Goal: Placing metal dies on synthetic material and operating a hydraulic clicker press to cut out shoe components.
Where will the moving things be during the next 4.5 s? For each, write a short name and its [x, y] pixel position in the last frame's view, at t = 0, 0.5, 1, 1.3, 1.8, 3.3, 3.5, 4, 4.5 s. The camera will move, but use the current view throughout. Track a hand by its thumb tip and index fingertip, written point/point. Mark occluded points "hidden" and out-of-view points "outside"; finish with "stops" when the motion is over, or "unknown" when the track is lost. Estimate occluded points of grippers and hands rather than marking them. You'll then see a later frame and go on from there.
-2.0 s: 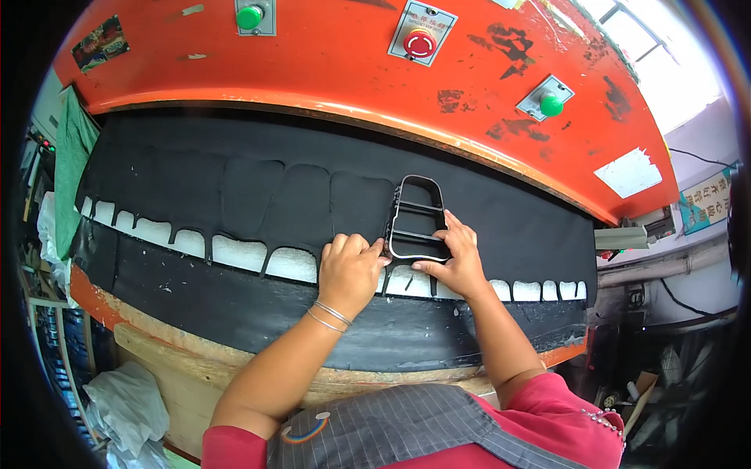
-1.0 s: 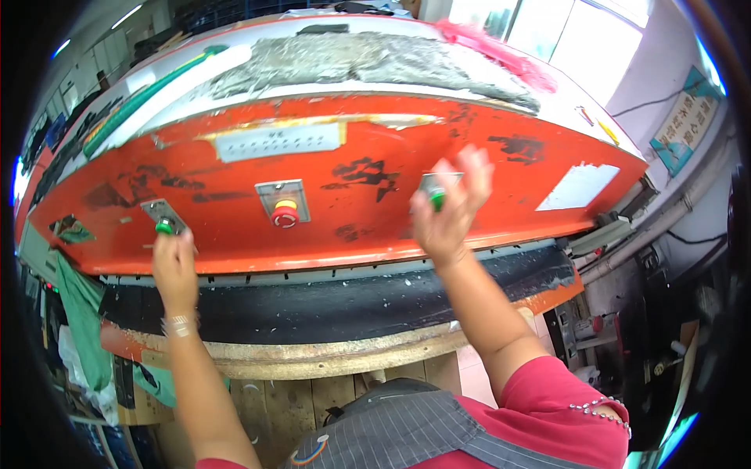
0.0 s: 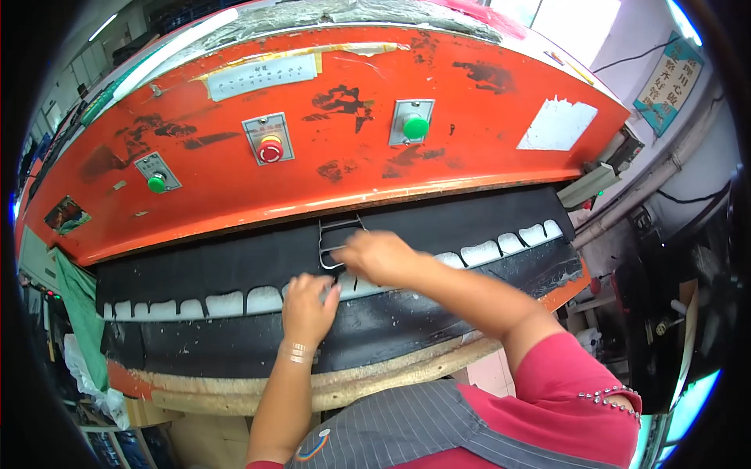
metal cutting die: [340, 242] [355, 254] [405, 250] [405, 249] [405, 263] [406, 276] [411, 298] [445, 278] [457, 287]
wood-edged sliding press table: [340, 319] [340, 319] [340, 319] [340, 319] [341, 337] [379, 382] stops
left hand: [338, 290]/[332, 285] [351, 264]/[334, 255] [387, 291]/[384, 275] [387, 292]/[387, 272] [356, 285]/[347, 267] [427, 331]/[419, 322] [426, 332]/[420, 328] [444, 334]/[425, 311] [439, 335]/[437, 318]
right hand: [351, 268]/[344, 262] [329, 245]/[325, 244] [418, 247]/[427, 220] [413, 293]/[418, 245] [414, 289]/[427, 243] [423, 301]/[414, 294] [410, 292]/[376, 298] [459, 269]/[456, 260] [466, 326]/[468, 292]

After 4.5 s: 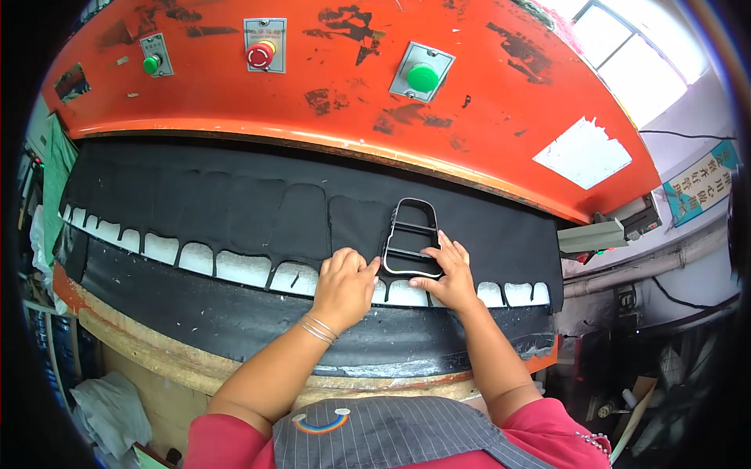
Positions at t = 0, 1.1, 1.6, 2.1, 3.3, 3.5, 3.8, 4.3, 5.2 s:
metal cutting die: [413, 238] hidden hidden [418, 164] [455, 182] [457, 178] [460, 161] hidden hidden
wood-edged sliding press table: [293, 307] [293, 307] [276, 237] [310, 231] [310, 231] [310, 231] [301, 205] [279, 175] [303, 193]
left hand: [374, 282]/[378, 261] [200, 111]/[196, 129] [414, 303]/[398, 301] [417, 205]/[410, 197] [436, 219]/[437, 198] [437, 217]/[439, 193] [399, 141]/[378, 113] [208, 78]/[207, 83] [462, 256]/[451, 252]
right hand: [410, 288]/[424, 251] [425, 172]/[445, 164] [427, 318]/[433, 295] [427, 176]/[413, 153] [450, 227]/[465, 190] [452, 222]/[467, 187] [458, 184]/[477, 149] [459, 79]/[466, 72] [474, 292]/[473, 266]

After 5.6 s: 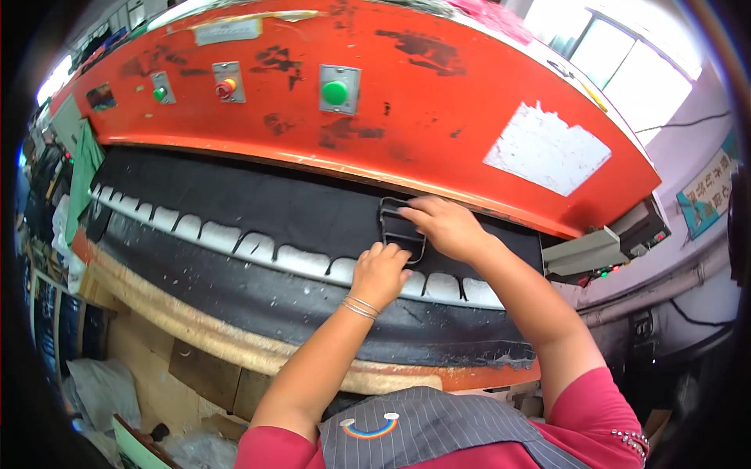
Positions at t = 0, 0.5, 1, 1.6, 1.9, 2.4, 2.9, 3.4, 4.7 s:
metal cutting die: [401, 229] [408, 252] [443, 249] [444, 245] [435, 209] hidden hidden hidden [485, 226]
wood-edged sliding press table: [270, 287] [270, 287] [270, 287] [264, 287] [231, 249] [231, 249] [228, 249] [248, 261] [248, 261]
left hand: [409, 271]/[410, 261] [415, 289]/[397, 245] [411, 284]/[411, 266] [412, 275]/[414, 252] [218, 151]/[190, 139] [219, 139]/[189, 123] [422, 255]/[415, 250] [444, 287]/[436, 279] [454, 286]/[447, 264]
right hand: [421, 230]/[404, 213] [391, 227]/[392, 223] [456, 264]/[468, 245] [442, 280]/[459, 245] [407, 221]/[425, 182] [423, 134]/[452, 117] [414, 276]/[419, 250] [470, 287]/[469, 274] [495, 230]/[498, 224]

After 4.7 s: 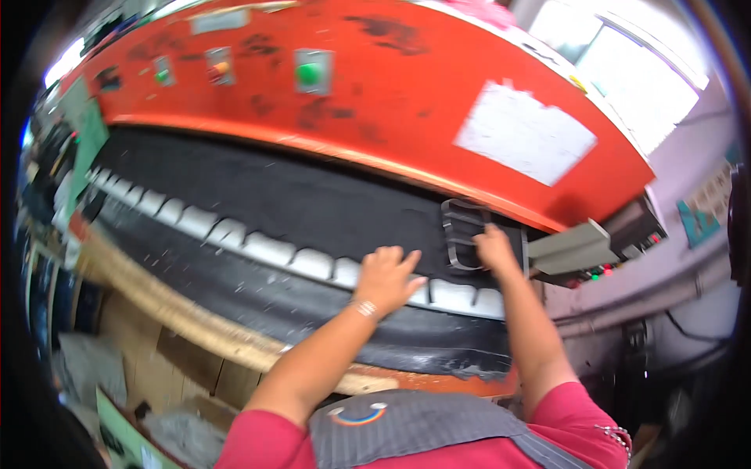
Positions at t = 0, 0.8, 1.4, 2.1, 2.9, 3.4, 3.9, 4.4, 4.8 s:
metal cutting die: [466, 234] [465, 238] hidden hidden [458, 264] [457, 273] [458, 264] stops
wood-edged sliding press table: [246, 276] [272, 244] [290, 151] [298, 204] [258, 304] stops
left hand: [422, 283]/[416, 256] [414, 264]/[415, 235] [149, 84]/[146, 75] [353, 266]/[345, 264] [454, 296]/[450, 293] [453, 300]/[452, 298] [454, 293]/[454, 290] [460, 304]/[458, 299] [466, 304]/[462, 297]
right hand: [477, 237]/[480, 235] [456, 276]/[478, 240] [308, 76]/[324, 69] [360, 299]/[364, 277] [455, 264]/[432, 245] [441, 267]/[431, 254] [439, 251]/[434, 240] [452, 281]/[453, 276] [457, 282]/[457, 272]

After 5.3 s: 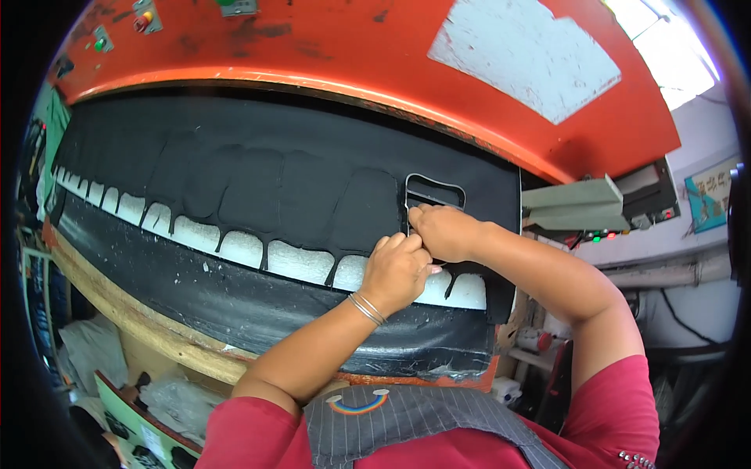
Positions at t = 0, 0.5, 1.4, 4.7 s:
metal cutting die: [434, 213] [436, 216] [439, 239] hidden
left hand: [435, 267]/[430, 262] [439, 269]/[430, 269] [450, 288]/[440, 281] [192, 409]/[199, 408]
right hand: [422, 244]/[420, 224] [420, 239]/[425, 226] [421, 254]/[440, 209] unknown

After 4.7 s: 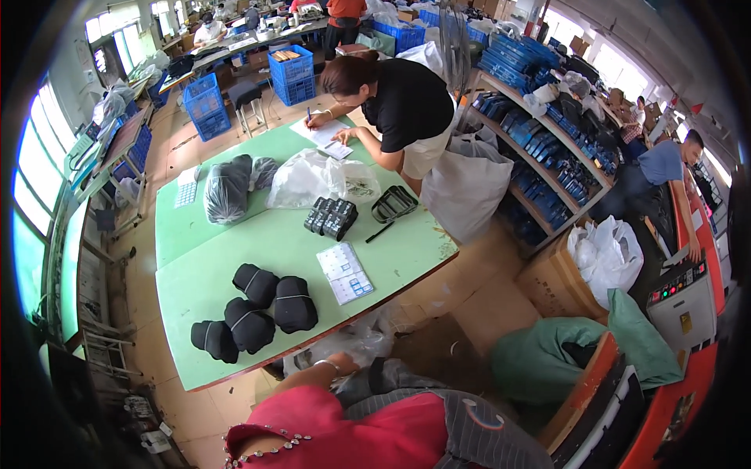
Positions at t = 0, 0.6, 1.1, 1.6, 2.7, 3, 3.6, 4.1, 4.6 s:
left hand: [354, 374]/[350, 371] [377, 330]/[370, 328] [378, 406]/[362, 398] outside outside outside unknown

